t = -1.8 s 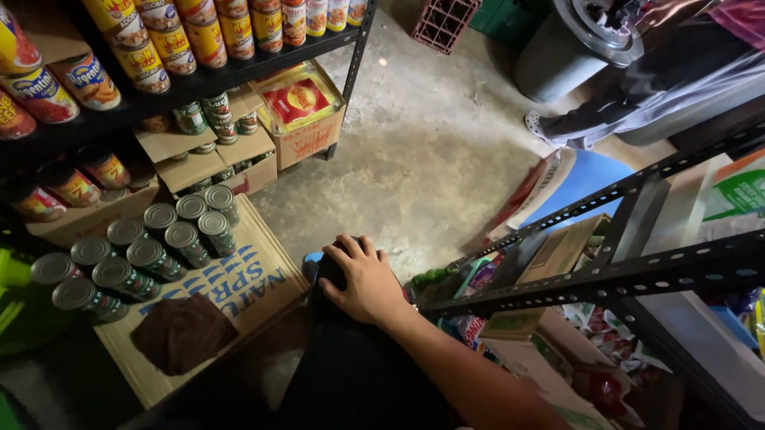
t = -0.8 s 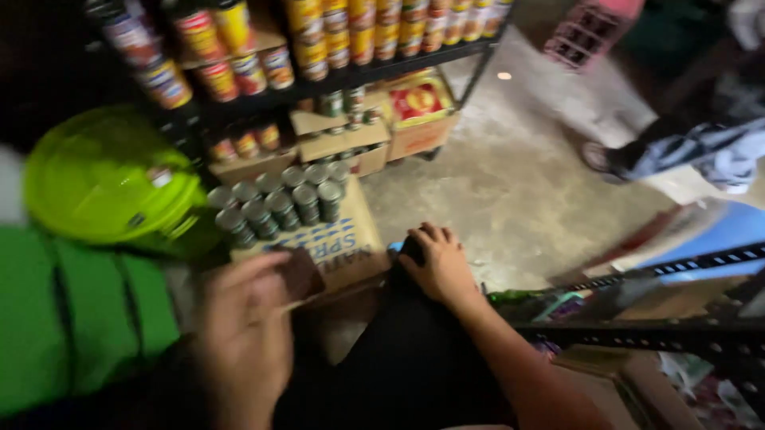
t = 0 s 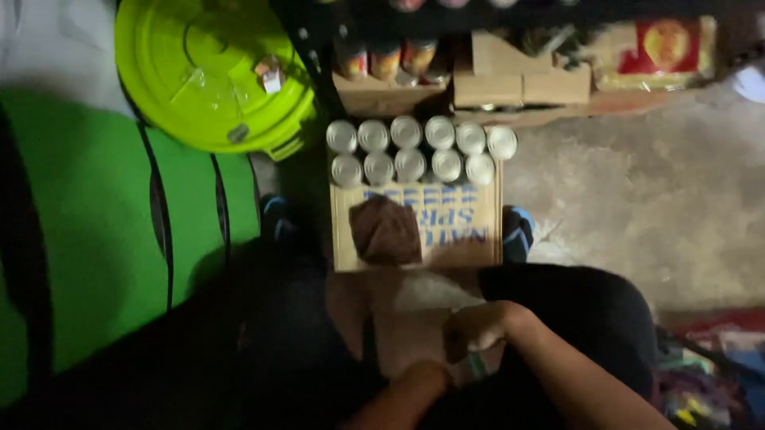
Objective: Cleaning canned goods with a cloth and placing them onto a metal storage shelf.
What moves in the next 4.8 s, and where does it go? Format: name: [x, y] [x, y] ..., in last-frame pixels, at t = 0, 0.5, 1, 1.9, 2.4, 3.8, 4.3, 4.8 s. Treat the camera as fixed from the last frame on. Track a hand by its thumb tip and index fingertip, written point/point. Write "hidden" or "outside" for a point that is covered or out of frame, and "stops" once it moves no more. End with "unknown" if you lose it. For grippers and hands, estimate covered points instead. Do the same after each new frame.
brown cloth: [385, 231] [372, 234] [373, 236] [394, 211] [423, 201] [383, 222] [386, 253] [400, 212]
left hand: [384, 291]/[384, 290] [379, 235]/[379, 238] [373, 246]/[371, 251] [395, 181]/[393, 175] [419, 208]/[408, 190] [376, 185]/[387, 177] [390, 180]/[392, 182] [338, 142]/[341, 131]
right hand: [445, 312]/[448, 308] [383, 227]/[385, 215] [383, 227]/[373, 211] [434, 181]/[429, 167] [438, 175]/[430, 166] [434, 200]/[431, 183] [410, 221]/[409, 180] [449, 165]/[436, 152]

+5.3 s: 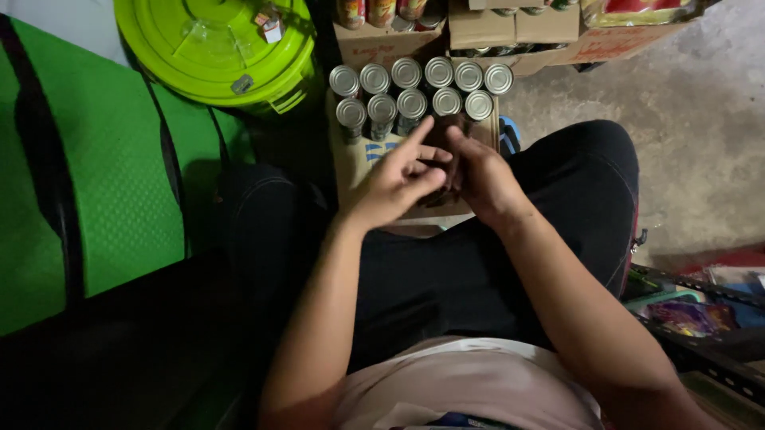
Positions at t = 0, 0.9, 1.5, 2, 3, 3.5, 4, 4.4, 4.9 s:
brown cloth: [443, 161] [451, 142] [430, 141] [415, 160] [408, 162] [430, 142] [438, 125] [438, 125] [434, 142]
green-labeled tin can: [350, 116] [340, 119] [408, 140] [397, 136] [401, 116] [408, 151] [415, 149] [415, 142] [411, 151]
left hand: [439, 173]/[431, 120] [356, 130]/[327, 113] [405, 131]/[421, 119] [392, 139]/[410, 127] [384, 127]/[421, 134] [389, 133]/[420, 128] [394, 132]/[423, 127] stops
right hand: [457, 132]/[443, 146] [460, 137]/[456, 115] [443, 153]/[436, 97] [424, 194]/[401, 136] [413, 201]/[395, 148] [429, 174]/[419, 122] [426, 162]/[431, 103] [428, 151]/[426, 102] [430, 181]/[418, 125]

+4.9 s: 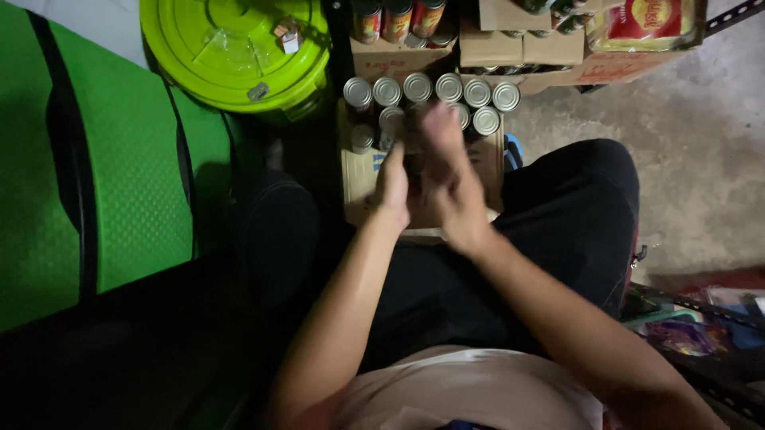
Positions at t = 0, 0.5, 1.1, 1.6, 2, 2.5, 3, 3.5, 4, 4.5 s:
brown cloth: [438, 143] [415, 173] [425, 144] [477, 147] [450, 171] [442, 166] [461, 160] [499, 148] [447, 170] [465, 152]
green-labeled tin can: [414, 153] [410, 127] [413, 117] [411, 121] [402, 124] [406, 129] [404, 131] [409, 131] [425, 141] [423, 145]
left hand: [400, 138]/[426, 133] [388, 128]/[425, 138] [393, 128]/[423, 127] [389, 117]/[411, 108] [388, 121]/[412, 119] [394, 130]/[411, 127] [398, 135]/[411, 126] [425, 142]/[400, 112] [429, 163]/[433, 121] [431, 167]/[434, 126]
right hand: [432, 182]/[423, 126] [410, 208]/[398, 162] [427, 163]/[424, 121] [458, 148]/[475, 126] [438, 176]/[439, 148] [433, 173]/[439, 145] [440, 156]/[446, 136] [481, 134]/[490, 117] [474, 186]/[459, 167] [487, 173]/[457, 132]

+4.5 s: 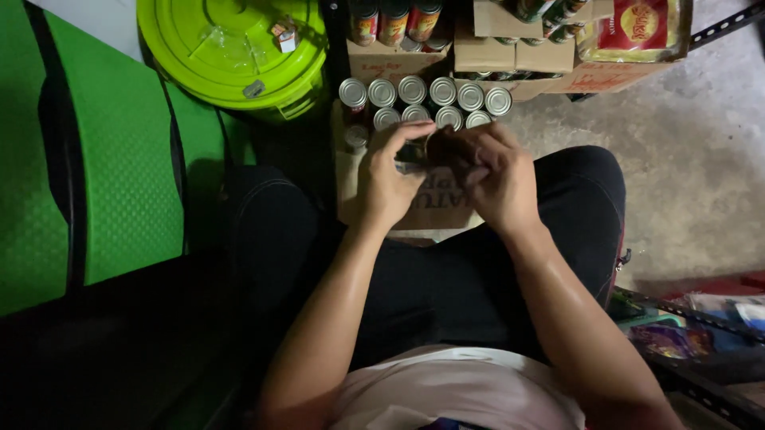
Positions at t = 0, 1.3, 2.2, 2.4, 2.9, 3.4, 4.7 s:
brown cloth: [459, 153] [422, 190] [512, 238] stops
green-labeled tin can: [417, 146] [400, 129] [427, 149] [462, 137] hidden hidden hidden
left hand: [425, 167]/[429, 127] [377, 124]/[385, 107] [417, 160]/[412, 124] [440, 150]/[433, 101] unknown
right hand: [480, 174]/[451, 133] [432, 167]/[430, 148] [445, 160]/[446, 130] [485, 153]/[490, 111] unknown

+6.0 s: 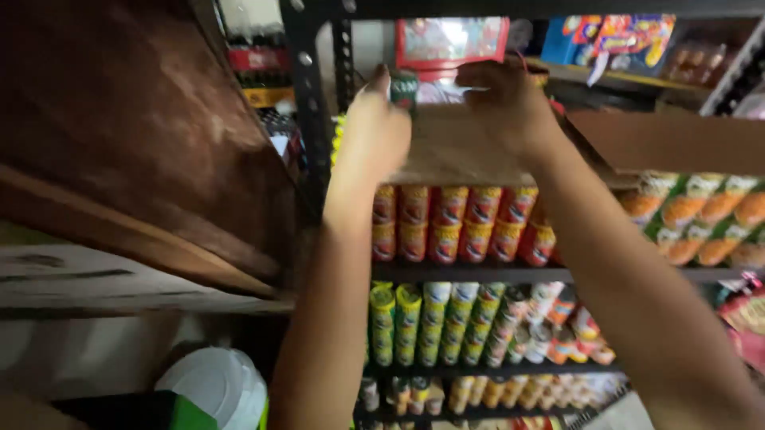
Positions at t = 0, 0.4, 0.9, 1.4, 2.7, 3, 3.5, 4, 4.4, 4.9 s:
left hand: [393, 114]/[390, 76] outside outside outside outside outside outside outside outside outside
right hand: [473, 104]/[464, 87] outside outside outside outside outside outside outside outside outside

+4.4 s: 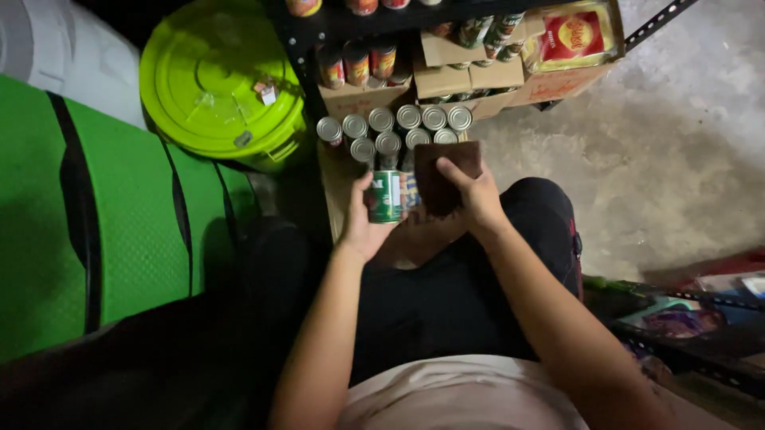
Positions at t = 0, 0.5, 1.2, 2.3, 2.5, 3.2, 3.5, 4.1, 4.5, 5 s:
brown cloth: [445, 176] [399, 194] [394, 218] [396, 217] [413, 193] [390, 222] [397, 203] [387, 207] [438, 189] [406, 208]
green-labeled tin can: [384, 196] [387, 187] [390, 176] [398, 198] [400, 202] [389, 179] [387, 176] stops
left hand: [365, 175]/[401, 179] [376, 182]/[398, 169] [376, 187]/[400, 180] [379, 188]/[403, 181] [380, 188]/[400, 183] [374, 182]/[399, 178] [379, 183]/[402, 177] [368, 182]/[392, 175] [356, 175]/[388, 169] [367, 174]/[394, 174]
right hand: [442, 164]/[444, 151] [403, 213]/[403, 185] [401, 224]/[382, 195] [412, 215]/[401, 175] [417, 213]/[399, 180] [407, 227]/[395, 192] [411, 212]/[404, 163] [412, 230]/[384, 194] [428, 183]/[436, 159] [416, 212]/[416, 185]

